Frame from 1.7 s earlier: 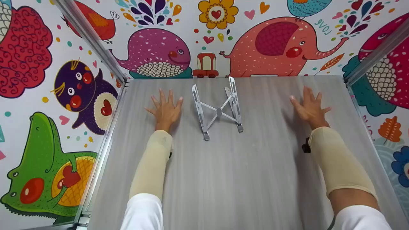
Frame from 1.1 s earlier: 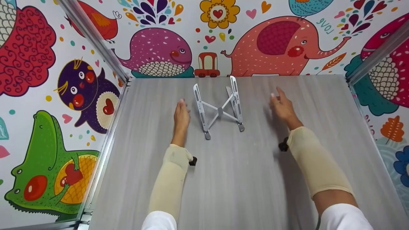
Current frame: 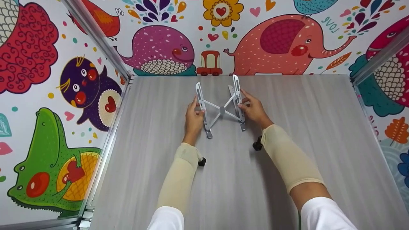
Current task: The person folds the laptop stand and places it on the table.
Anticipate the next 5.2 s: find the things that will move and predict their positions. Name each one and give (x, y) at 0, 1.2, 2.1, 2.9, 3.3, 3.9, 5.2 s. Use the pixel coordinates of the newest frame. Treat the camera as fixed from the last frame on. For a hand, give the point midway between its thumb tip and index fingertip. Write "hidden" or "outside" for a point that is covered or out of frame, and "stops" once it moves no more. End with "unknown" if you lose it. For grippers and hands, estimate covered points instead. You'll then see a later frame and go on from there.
silver folding laptop stand: (222, 110) (239, 111) (244, 114) (244, 114) (245, 114) stops
left hand: (200, 106) (220, 101) (223, 106) (224, 110) (225, 110) (226, 110) (238, 111)
right hand: (239, 100) (260, 105) (264, 107) (264, 109) (264, 108) (263, 109) (253, 110)

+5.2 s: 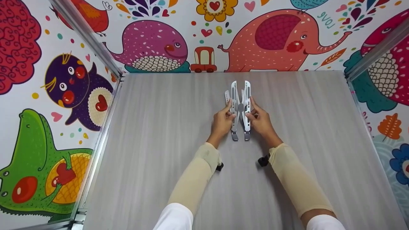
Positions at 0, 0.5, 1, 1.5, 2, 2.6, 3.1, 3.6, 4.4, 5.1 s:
left hand: (233, 109) (236, 109) (235, 110) (233, 110) (235, 111) (233, 112) (233, 124) (236, 132) stops
right hand: (248, 108) (244, 109) (243, 109) (241, 110) (242, 113) (240, 114) (246, 103) (239, 90) (236, 90) (249, 91)

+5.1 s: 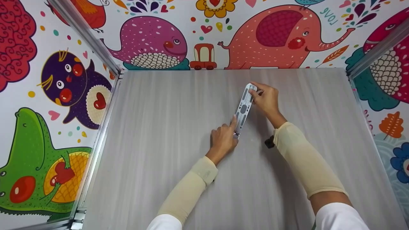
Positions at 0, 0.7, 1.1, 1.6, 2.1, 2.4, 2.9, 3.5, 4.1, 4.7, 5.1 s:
left hand: (235, 129) (229, 123) (226, 118) (226, 118) (226, 118) (223, 119) (220, 124) (219, 123) (216, 108) (213, 103) (215, 105)
right hand: (250, 88) (261, 92) (262, 93) (261, 91) (265, 96) (260, 106) (259, 106) (260, 108) (260, 118) (257, 131) (257, 130)

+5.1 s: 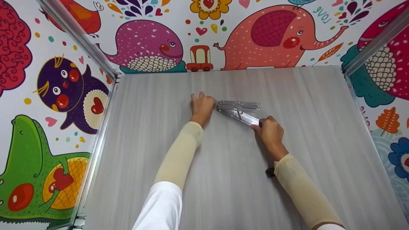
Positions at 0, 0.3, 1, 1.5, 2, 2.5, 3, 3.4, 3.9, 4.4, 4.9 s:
left hand: (212, 106) (223, 104) (237, 109) (238, 110) (241, 107) (243, 107) (242, 111) (241, 112) (239, 113) (237, 110) (226, 105)
right hand: (255, 130) (257, 124) (257, 127) (256, 128) (254, 131) (249, 136) (244, 141) (239, 142) (235, 142) (236, 142) (247, 123)

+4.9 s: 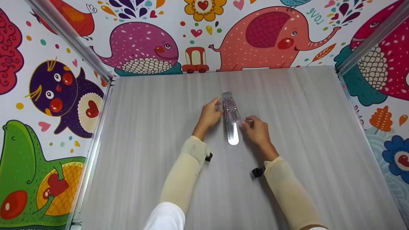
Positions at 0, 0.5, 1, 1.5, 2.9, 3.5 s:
left hand: (222, 107) (227, 122) (225, 119) (225, 112) (232, 140) (232, 132)
right hand: (243, 124) (235, 121) (233, 116) (234, 112) (235, 138) (233, 134)

